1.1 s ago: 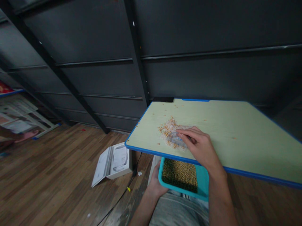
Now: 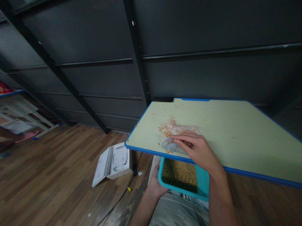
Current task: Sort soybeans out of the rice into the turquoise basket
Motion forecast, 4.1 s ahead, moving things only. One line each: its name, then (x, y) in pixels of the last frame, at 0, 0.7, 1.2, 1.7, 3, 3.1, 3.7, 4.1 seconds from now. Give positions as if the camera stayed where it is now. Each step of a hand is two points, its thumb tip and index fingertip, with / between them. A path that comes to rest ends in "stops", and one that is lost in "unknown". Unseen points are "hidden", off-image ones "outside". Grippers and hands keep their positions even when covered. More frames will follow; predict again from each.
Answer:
clear plastic protractor: (172, 145) (171, 149) (177, 137) (178, 138) (172, 144) (172, 144) (171, 146) (171, 147)
right hand: (176, 142)/(169, 140) (175, 144)/(168, 143) (181, 135)/(175, 132) (182, 135)/(176, 132) (177, 141)/(170, 138) (176, 141)/(170, 138) (176, 143)/(169, 141) (176, 144)/(168, 140)

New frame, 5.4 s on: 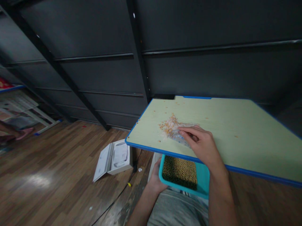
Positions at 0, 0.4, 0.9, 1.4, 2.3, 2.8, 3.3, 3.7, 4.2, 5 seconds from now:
turquoise plastic basket: (184, 175) (185, 175) (185, 175) (184, 176) (184, 175) (184, 175) (176, 173) (168, 171) (163, 169) (137, 163)
clear plastic protractor: (178, 135) (180, 133) (175, 138) (173, 142) (171, 146) (171, 148) (170, 138) (165, 140) (161, 145) (155, 105)
left hand: (168, 159)/(173, 160) (168, 159)/(172, 162) (168, 159)/(174, 159) (168, 159)/(175, 157) (167, 158)/(174, 157) (168, 158)/(173, 155) (160, 159)/(166, 155) (152, 164)/(157, 157) (147, 161)/(152, 156) (124, 163)/(128, 155)
right hand: (184, 133)/(178, 129) (184, 131)/(179, 128) (180, 135)/(175, 132) (178, 139)/(171, 136) (176, 142)/(169, 140) (176, 142)/(170, 141) (176, 136)/(169, 133) (171, 137)/(165, 135) (167, 141)/(160, 140) (153, 100)/(149, 99)

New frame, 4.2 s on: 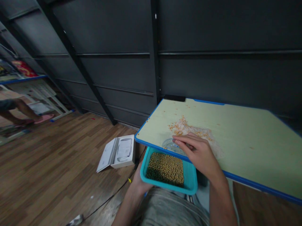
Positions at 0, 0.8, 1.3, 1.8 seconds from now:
turquoise plastic basket: (168, 170) (143, 160) (141, 157) (143, 157)
clear plastic protractor: (172, 146) (166, 105) (153, 114) (144, 118)
left hand: (154, 160)/(158, 156) (131, 158)/(135, 151) (130, 151)/(136, 146) (129, 148)/(138, 145)
right hand: (179, 142)/(172, 140) (164, 100)/(161, 98) (155, 113)/(150, 113) (149, 115)/(142, 114)

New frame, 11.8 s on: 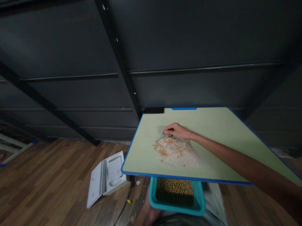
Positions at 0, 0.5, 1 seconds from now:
clear plastic protractor: (168, 136) (170, 143) (171, 150)
right hand: (164, 133)/(163, 136) (168, 138)/(165, 141) (172, 148)/(168, 148)

